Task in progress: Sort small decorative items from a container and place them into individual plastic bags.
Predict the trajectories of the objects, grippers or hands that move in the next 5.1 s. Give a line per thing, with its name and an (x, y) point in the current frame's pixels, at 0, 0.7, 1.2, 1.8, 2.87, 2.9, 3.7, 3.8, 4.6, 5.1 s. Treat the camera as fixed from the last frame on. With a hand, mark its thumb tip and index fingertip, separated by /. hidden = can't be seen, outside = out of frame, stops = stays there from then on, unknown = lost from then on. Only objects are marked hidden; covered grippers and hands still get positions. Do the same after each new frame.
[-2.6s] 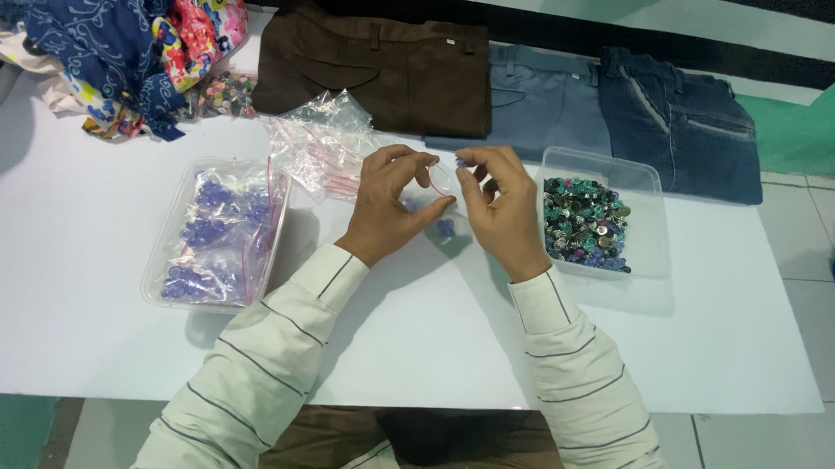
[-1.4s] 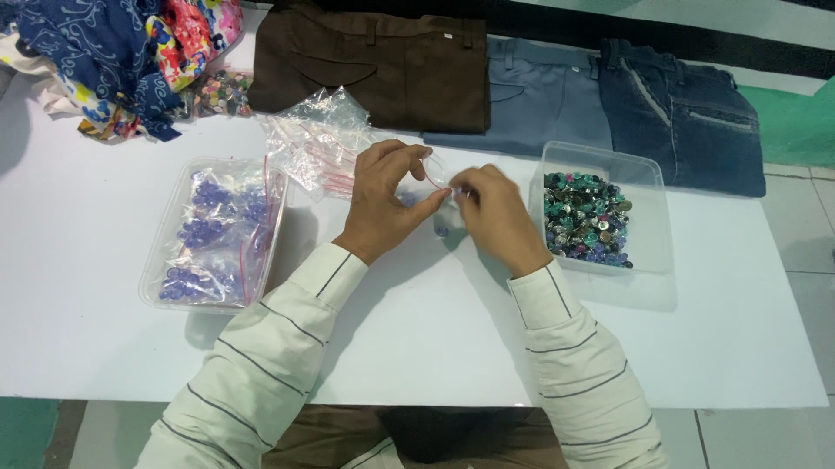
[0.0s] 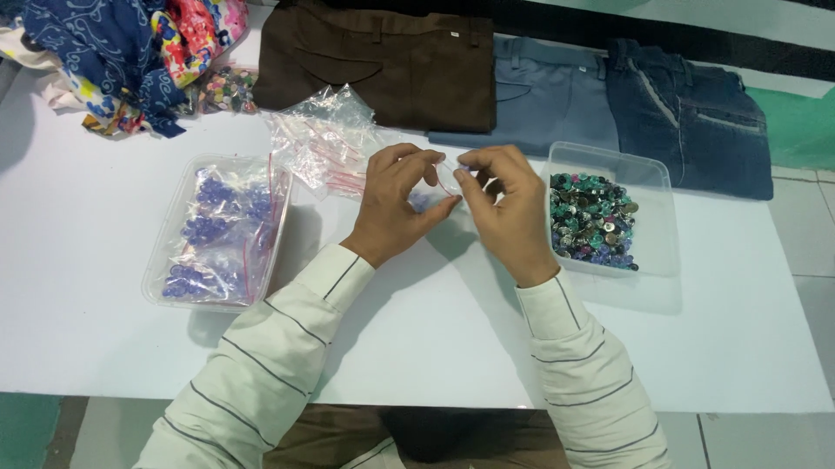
small clear zip bag with purple buttons: (434, 186) (443, 190) (444, 207) (440, 208) (431, 211) (429, 213) (302, 292) (246, 295) (208, 276) (208, 276)
left hand: (454, 196)/(433, 187) (433, 177)/(436, 172) (424, 227)/(435, 207) (455, 251)/(423, 222) (437, 247)/(408, 217) (436, 249)/(409, 221) (251, 309)/(229, 281) (189, 307)/(157, 280) (151, 289)/(97, 268) (434, 299)/(424, 255)
right hand: (459, 172)/(460, 161) (466, 173)/(457, 165) (468, 189)/(457, 174) (450, 209)/(450, 203) (426, 220)/(431, 194) (425, 223)/(430, 194) (317, 291)/(316, 265) (263, 292)/(262, 266) (231, 333)/(220, 280) (439, 285)/(435, 255)

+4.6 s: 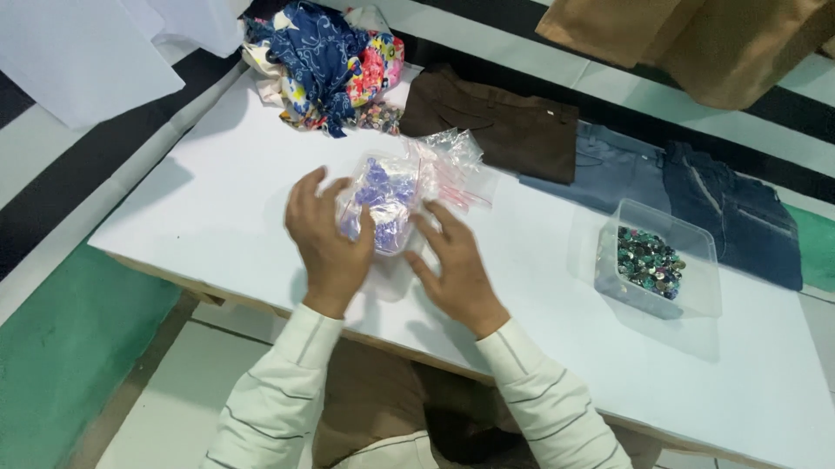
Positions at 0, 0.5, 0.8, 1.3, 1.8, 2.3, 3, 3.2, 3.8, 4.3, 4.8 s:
left hand: (364, 209)/(347, 184) (522, 285)/(517, 254) (564, 264)/(582, 243) (626, 225)/(634, 212) (633, 230)/(642, 219) (635, 231)/(643, 228) (658, 230)/(666, 227) (669, 229)/(666, 224) (652, 228)/(653, 224) stops
right hand: (406, 251)/(410, 213) (525, 279)/(523, 257) (604, 286)/(588, 277) (631, 279)/(637, 269) (656, 245)/(657, 236) (644, 268)/(639, 261) (672, 235)/(667, 231) (667, 236)/(667, 227) (647, 261)/(645, 258) (637, 267)/(629, 255) (633, 274)/(626, 267)

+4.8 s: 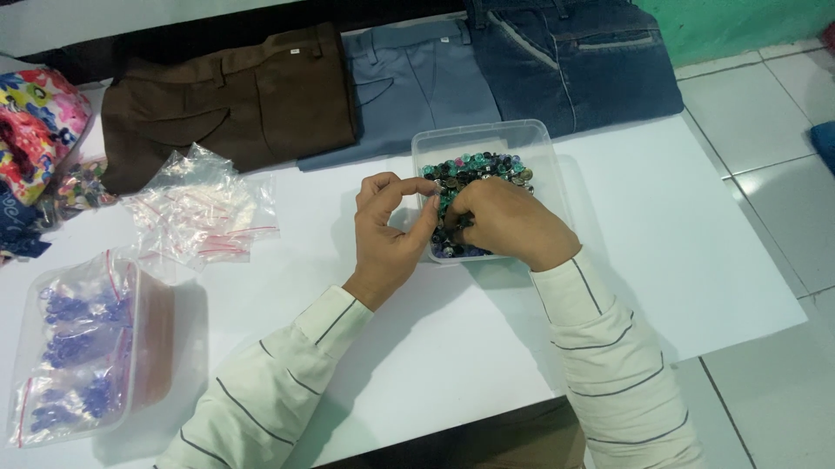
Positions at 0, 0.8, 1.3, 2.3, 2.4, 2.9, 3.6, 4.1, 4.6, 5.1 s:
purple button: (437, 190) (430, 196) (422, 198) hidden hidden hidden hidden (345, 222) stops
purple button: hidden hidden (443, 181) (350, 221) (354, 219) (353, 223) hidden hidden hidden (360, 224)
left hand: (432, 199)/(433, 189) (427, 205)/(430, 195) (417, 205)/(422, 193) (333, 230)/(341, 220) (334, 231)/(340, 221) (338, 228)/(344, 219) (338, 233)/(351, 251) (358, 235)/(372, 260) (362, 228)/(382, 248) (457, 194)/(470, 161)
right hand: (466, 235)/(458, 228) (475, 225)/(467, 216) (444, 188)/(431, 175) (356, 228)/(350, 226) (356, 223)/(351, 218) (359, 229)/(350, 221) (341, 247)/(377, 294) (511, 150)/(509, 151) (501, 198)/(493, 189) (486, 174)/(480, 169)

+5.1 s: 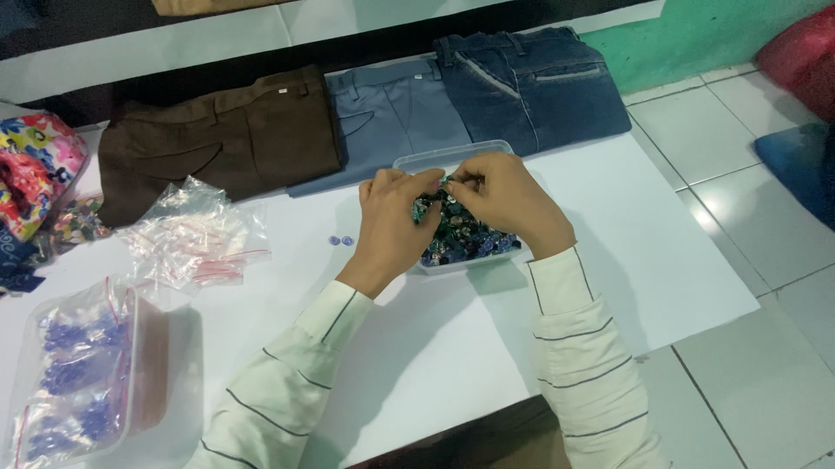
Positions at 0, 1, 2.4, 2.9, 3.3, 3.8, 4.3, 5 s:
small bunch of purple buttons: hidden (437, 185) hidden hidden (426, 180) (323, 254) stops
left hand: (432, 208)/(441, 178) (434, 210)/(435, 183) (434, 206)/(441, 195) (436, 207)/(442, 195) (420, 195)/(424, 180) (329, 257)/(326, 244) (326, 275)/(327, 262) (328, 267)/(323, 251)
right hand: (456, 189)/(452, 185) (442, 187)/(445, 183) (472, 189)/(466, 183) (473, 205)/(469, 199) (431, 174)/(417, 163) (316, 267)/(295, 253) (336, 265)/(330, 254) (342, 258)/(342, 243)

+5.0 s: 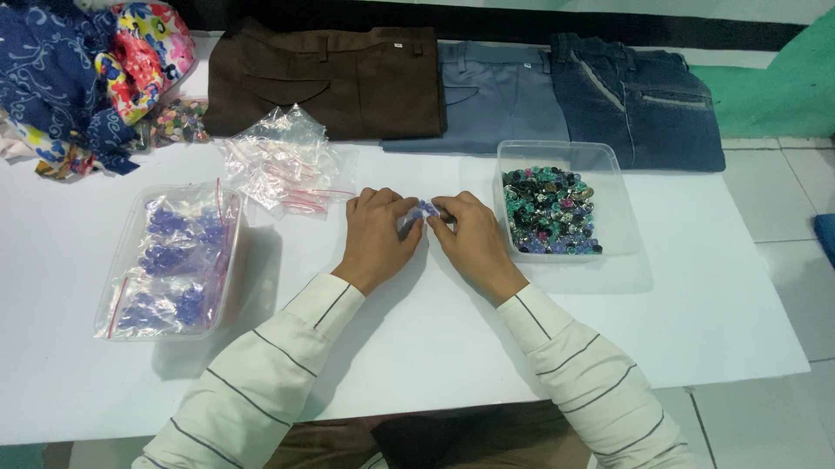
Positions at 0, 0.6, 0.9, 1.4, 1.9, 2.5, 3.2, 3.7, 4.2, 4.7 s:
left hand: (418, 223)/(414, 207) (412, 225)/(417, 200) (417, 213)/(423, 193) (483, 216)/(511, 215) (522, 202)/(546, 194) (514, 199)/(533, 191) (515, 201)/(533, 199) (544, 185)/(553, 181) (527, 216)/(537, 203) (531, 188)/(547, 177)
right hand: (434, 218)/(434, 204) (431, 217)/(436, 206) (431, 218)/(433, 199) (571, 147)/(585, 199) (567, 193)/(561, 191) (528, 203)/(522, 182) (558, 182)/(554, 167) (566, 195)/(561, 214) (577, 216)/(568, 229) (622, 164)/(610, 157)

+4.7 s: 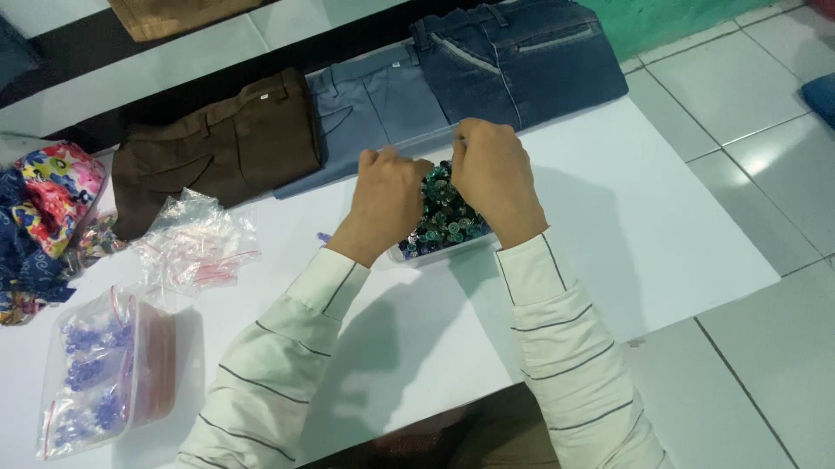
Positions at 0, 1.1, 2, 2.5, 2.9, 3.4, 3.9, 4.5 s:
left hand: (409, 193)/(423, 176) (423, 193)/(427, 186) (427, 183)/(433, 181) (425, 185)/(430, 188) (396, 176)/(411, 154) (369, 168)/(383, 157) (378, 170)/(390, 160) (393, 171)/(401, 158)
right hand: (463, 145)/(458, 140) (484, 117)/(485, 118) (477, 121)/(478, 122) (475, 119)/(476, 121) (434, 145)/(432, 136) (447, 185)/(441, 178) (442, 187)/(433, 179) (430, 170)/(428, 155)

